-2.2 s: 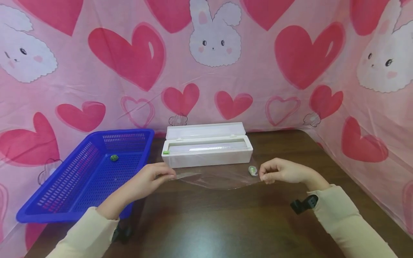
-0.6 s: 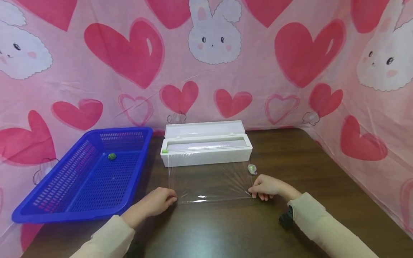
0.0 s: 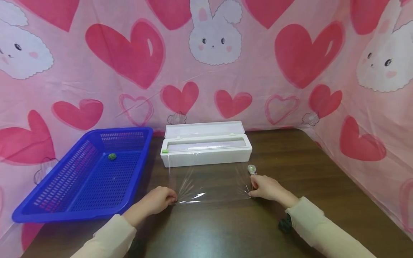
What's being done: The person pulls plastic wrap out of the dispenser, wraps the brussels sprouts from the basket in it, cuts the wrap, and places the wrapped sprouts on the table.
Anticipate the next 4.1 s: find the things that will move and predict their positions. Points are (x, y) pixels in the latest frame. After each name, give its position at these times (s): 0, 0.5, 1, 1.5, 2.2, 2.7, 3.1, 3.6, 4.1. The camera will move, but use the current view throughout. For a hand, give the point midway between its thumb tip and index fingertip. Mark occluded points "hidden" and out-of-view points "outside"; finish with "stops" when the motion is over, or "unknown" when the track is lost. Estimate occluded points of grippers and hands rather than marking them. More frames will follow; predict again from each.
left hand: (174, 203) (173, 205) (175, 197) (169, 197) (171, 195) (173, 192) (173, 167) (130, 120) (103, 117)

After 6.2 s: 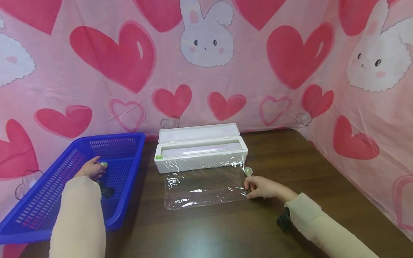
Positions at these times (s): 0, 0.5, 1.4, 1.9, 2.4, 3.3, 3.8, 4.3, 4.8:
clear plastic wrap sheet: (205, 187) (205, 187) (206, 187) (206, 187) (207, 187) (216, 180) (216, 181) (211, 183) (208, 185)
green brussels sprout: hidden hidden (115, 130) (162, 123) (191, 144) (214, 187) (213, 190) stops

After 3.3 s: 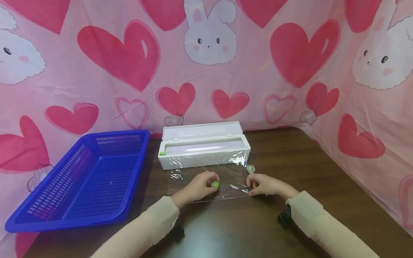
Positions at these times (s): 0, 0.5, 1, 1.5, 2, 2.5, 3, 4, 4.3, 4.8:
clear plastic wrap sheet: (218, 177) (218, 178) (213, 180) (210, 182) (210, 182) (210, 181) (210, 179) stops
left hand: (218, 188) (217, 190) (206, 188) (184, 200) (173, 207) (170, 200) (171, 193) stops
right hand: (250, 193) (251, 192) (251, 193) (252, 196) (253, 198) (252, 194) (252, 187) (248, 180) stops

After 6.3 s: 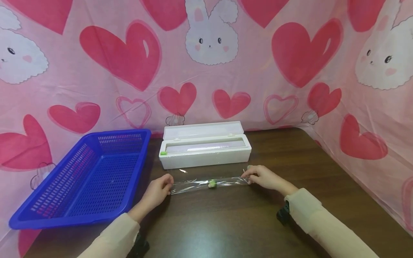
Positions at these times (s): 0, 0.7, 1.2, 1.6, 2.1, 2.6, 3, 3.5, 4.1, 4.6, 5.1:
clear plastic wrap sheet: (208, 178) (208, 176) (208, 175) (208, 176) (210, 174) (209, 170) stops
green brussels sprout: (212, 183) (212, 181) (212, 181) (212, 183) (212, 183) (212, 181) (212, 179) (211, 177) (211, 175) stops
left hand: (170, 187) (176, 191) (173, 192) (179, 189) (209, 188) (211, 186) (210, 182) (209, 177) (209, 179) (209, 176) (205, 177)
right hand: (245, 180) (243, 180) (247, 182) (246, 179) (221, 183) (216, 182) (215, 180) (213, 175) stops

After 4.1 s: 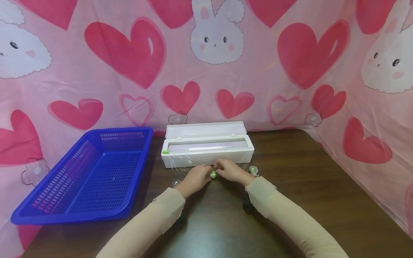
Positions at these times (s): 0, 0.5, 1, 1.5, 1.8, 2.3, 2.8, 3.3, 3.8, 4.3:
left hand: (211, 179) (211, 176) (207, 176) (209, 177) (209, 176) (197, 163) (172, 152) (164, 154) stops
right hand: (216, 172) (216, 175) (215, 173) (216, 174) (216, 174) (210, 162) (187, 149) (166, 151) (166, 153) (171, 153)

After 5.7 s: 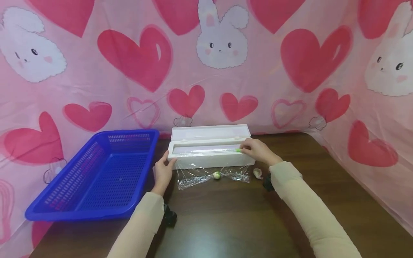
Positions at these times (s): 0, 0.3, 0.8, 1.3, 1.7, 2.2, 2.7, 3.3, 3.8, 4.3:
small green slide cutter: (239, 150) (251, 150) (254, 149) stops
left hand: (170, 155) (172, 155) (171, 155) (173, 157) (177, 159) (178, 160) (176, 160) (177, 165) (175, 170) (175, 175)
right hand: (241, 151) (253, 151) (257, 151) (251, 148) (249, 154) (246, 154) (248, 155) (249, 162) (253, 173) (254, 178)

